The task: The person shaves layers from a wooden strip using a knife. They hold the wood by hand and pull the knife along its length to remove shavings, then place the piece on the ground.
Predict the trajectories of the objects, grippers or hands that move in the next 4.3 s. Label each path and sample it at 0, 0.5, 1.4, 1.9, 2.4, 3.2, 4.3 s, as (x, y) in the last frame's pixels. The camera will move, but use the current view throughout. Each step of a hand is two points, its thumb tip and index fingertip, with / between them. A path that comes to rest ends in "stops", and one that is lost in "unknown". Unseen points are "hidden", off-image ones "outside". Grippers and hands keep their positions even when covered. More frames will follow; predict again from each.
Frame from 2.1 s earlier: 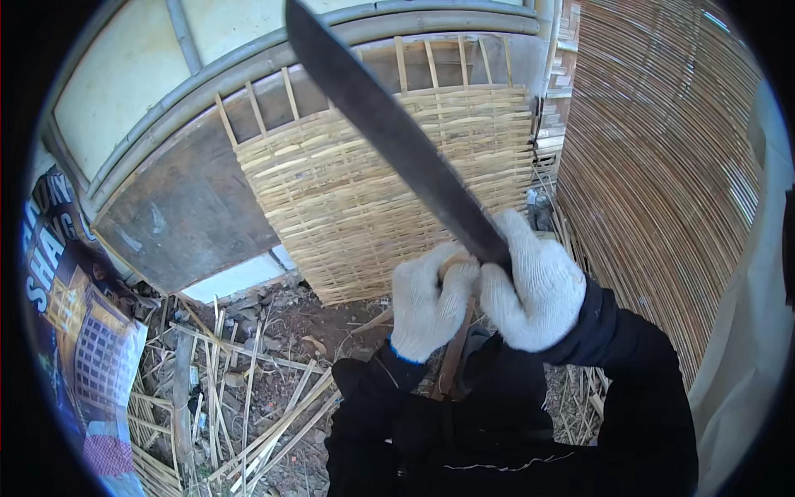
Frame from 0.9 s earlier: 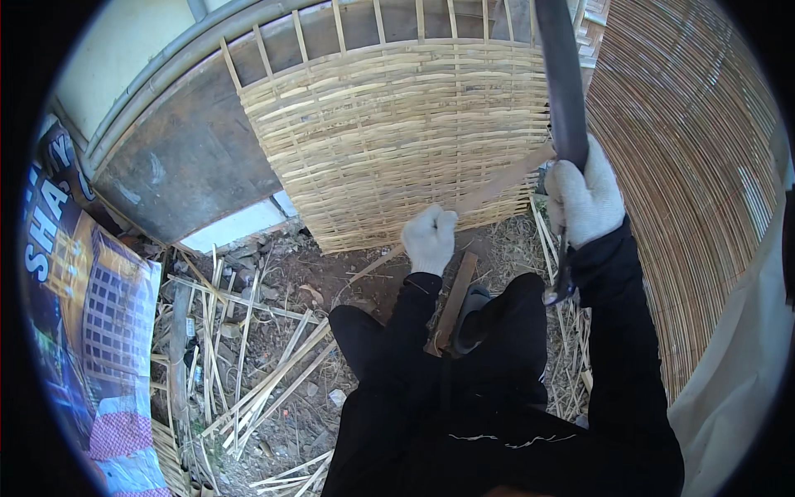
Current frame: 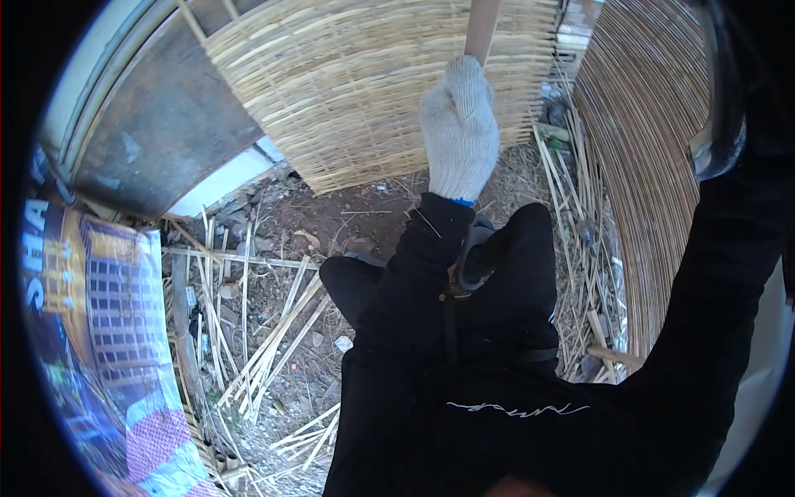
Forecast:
machete with dark blade: hidden hidden outside outside (698, 14) (688, 27) outside
flat bamboo strip: (479, 37) (534, 56) (528, 118) (531, 121) (539, 122) (536, 136) (535, 137)
left hand: (459, 63)/(481, 103) (522, 87)/(520, 119) (517, 153)/(515, 169) (516, 162)/(514, 179) (523, 161)/(522, 172) (520, 170)/(516, 180) (519, 166)/(518, 177)

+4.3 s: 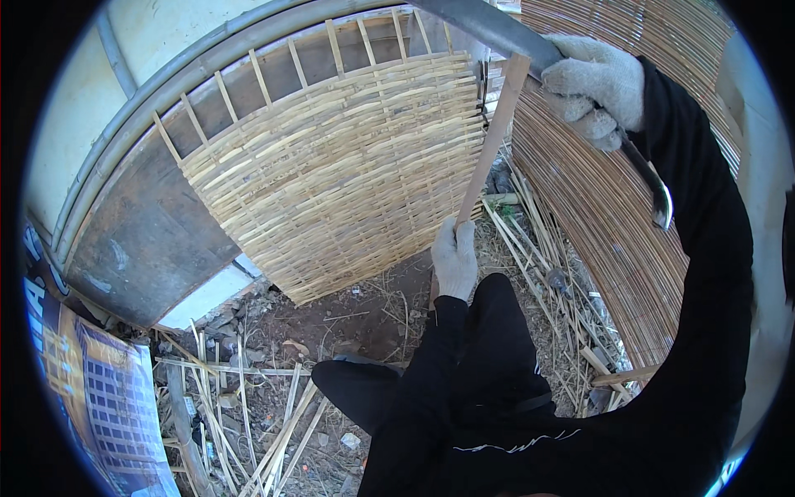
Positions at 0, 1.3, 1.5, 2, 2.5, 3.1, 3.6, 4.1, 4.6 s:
machete with dark blade: (503, 34) (411, 39) (406, 40) (422, 36) (392, 13) (451, 12) (391, 14) (409, 54) (445, 81)
flat bamboo strip: (472, 193) (423, 93) (419, 90) (457, 132) (464, 170) (461, 170) (441, 181) (425, 207) (413, 213)
left hand: (465, 222)/(467, 231) (437, 103)/(427, 103) (438, 104)/(423, 102) (436, 107)/(424, 97) (496, 39)/(468, 28) (474, 32)/(450, 37) (430, 45)/(402, 66) (419, 68)/(403, 86) (411, 77)/(409, 104)
right hand: (551, 81)/(539, 82) (450, 91)/(440, 99) (442, 91)/(436, 90) (472, 84)/(466, 79) (466, 76)/(465, 67) (459, 43)/(460, 50) (406, 52)/(413, 62) (399, 67)/(407, 83) (428, 91)/(428, 104)

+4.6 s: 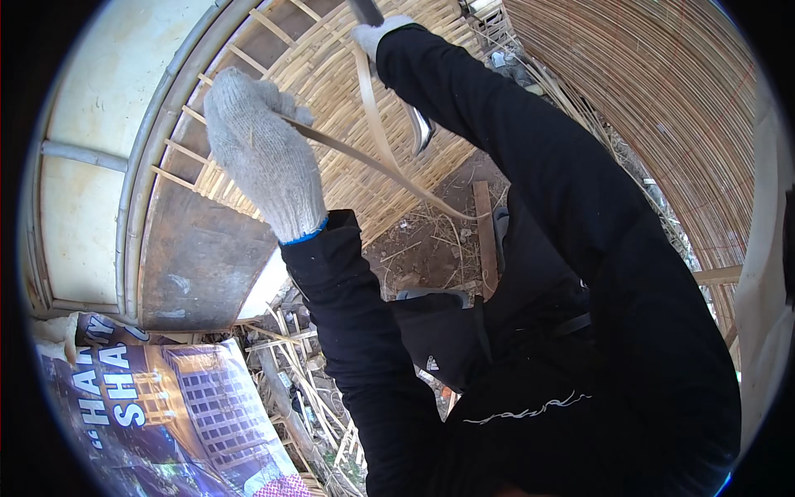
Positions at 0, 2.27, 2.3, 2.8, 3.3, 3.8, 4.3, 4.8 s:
machete with dark blade: (368, 12) (416, 136) (413, 134) (418, 70) (391, 92) (326, 132) (355, 133) (387, 111)
flat bamboo strip: (366, 159) (378, 140) (372, 141) (395, 156) (317, 207) (323, 208) (293, 225) (321, 230)
left hand: (239, 75)/(266, 88) (256, 100)/(294, 97) (253, 104)/(294, 100) (297, 98)/(335, 109) (224, 144)/(264, 158) (277, 160)/(297, 178) (283, 205)/(303, 218) (342, 210)/(353, 229)
right hand: (353, 31)/(366, 41) (439, 178)/(457, 184) (439, 175)/(456, 183) (433, 142)/(430, 129) (388, 151)/(393, 162) (323, 200)/(331, 186) (341, 188)/(341, 189) (366, 167)/(367, 166)

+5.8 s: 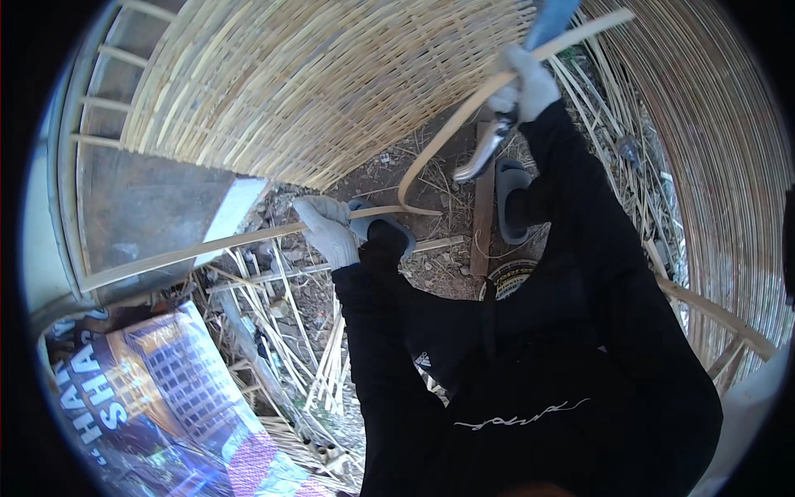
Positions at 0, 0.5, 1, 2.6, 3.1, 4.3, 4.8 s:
machete with dark blade: (547, 27) (535, 97) (600, 32) (736, 174) (657, 188) (608, 133) (543, 161)
flat bamboo strip: (292, 229) (306, 204) (287, 235) (328, 296) (316, 285) (346, 294) (344, 303)
left hand: (301, 196)/(323, 212) (301, 186)/(322, 206) (274, 227)/(300, 240) (300, 359)/(304, 336) (280, 377)/(271, 351) (275, 381)/(299, 368) (279, 387)/(305, 370)
right hand: (505, 51)/(504, 65) (558, 26)/(553, 43) (588, 32)/(590, 49) (751, 173)/(747, 179) (674, 173)/(651, 177) (628, 186)/(627, 170) (561, 192)/(568, 176)

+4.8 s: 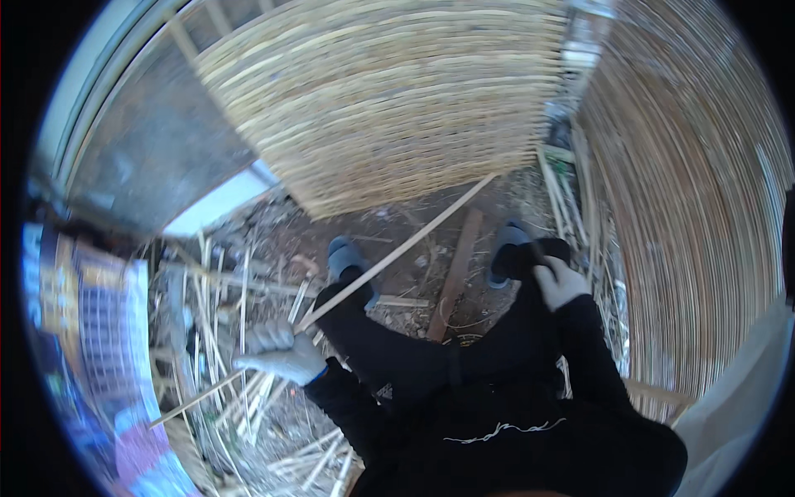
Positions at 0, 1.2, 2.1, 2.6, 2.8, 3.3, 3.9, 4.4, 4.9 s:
machete with dark blade: (533, 242) (548, 244) (569, 237) (561, 231) (562, 236) (566, 232) (537, 229) (523, 203) hidden
flat bamboo strip: (335, 301) (312, 459) hidden hidden hidden hidden hidden hidden hidden
thick bamboo strip: hidden (286, 348) (286, 348) (286, 348) (288, 346) (291, 345) (262, 329) (206, 205) (556, 137)
left hand: (232, 359)/(268, 352) (290, 463)/(294, 461) (344, 307)/(335, 311) (338, 298)/(337, 297) (339, 296)/(338, 295) (343, 297)/(343, 297) (278, 291)/(268, 289) (198, 224)/(185, 194) (525, 154)/(511, 102)
right hand: (542, 267)/(547, 259) (551, 270)/(559, 253) (571, 266)/(578, 253) (565, 268)/(573, 256) (563, 270)/(571, 259) (570, 272)/(581, 263) (546, 266)/(562, 256) (536, 245)/(527, 230) unknown

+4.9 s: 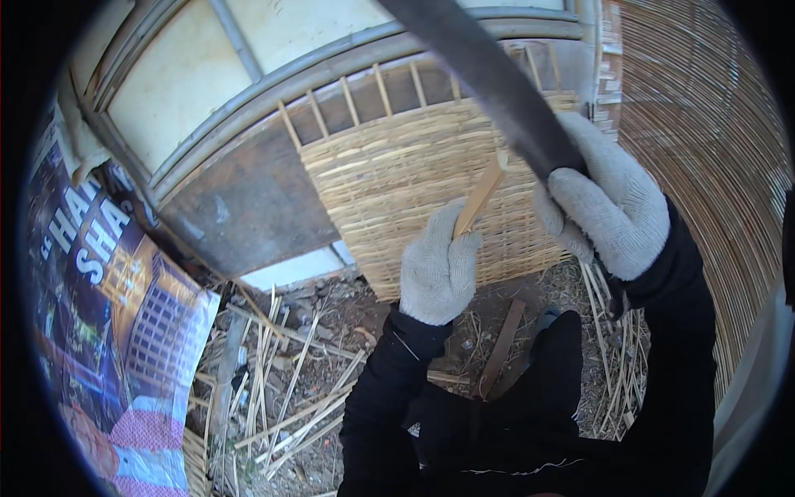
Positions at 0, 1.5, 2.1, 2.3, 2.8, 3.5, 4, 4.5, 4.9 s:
machete with dark blade: (497, 87) (388, 198) (376, 136) (391, 163) (394, 131) (400, 166) (417, 277) (394, 317) (433, 352)
thick bamboo strip: (467, 221) (459, 286) (440, 248) (443, 253) (439, 242) (438, 253) (405, 258) (327, 284) (328, 358)
left hand: (473, 233)/(469, 209) (465, 295)/(474, 275) (451, 268)/(457, 272) (450, 268)/(460, 272) (453, 260)/(457, 260) (452, 269)/(452, 264) (405, 204)/(382, 183) (280, 214)/(335, 245) (287, 284)/(328, 304)
right hand: (567, 167)/(534, 117) (496, 263)/(490, 233) (484, 192)/(462, 166) (468, 213)/(472, 200) (469, 169)/(455, 152) (462, 219)/(469, 205) (448, 318)/(450, 306) (426, 342)/(427, 333) (458, 367)/(458, 366)

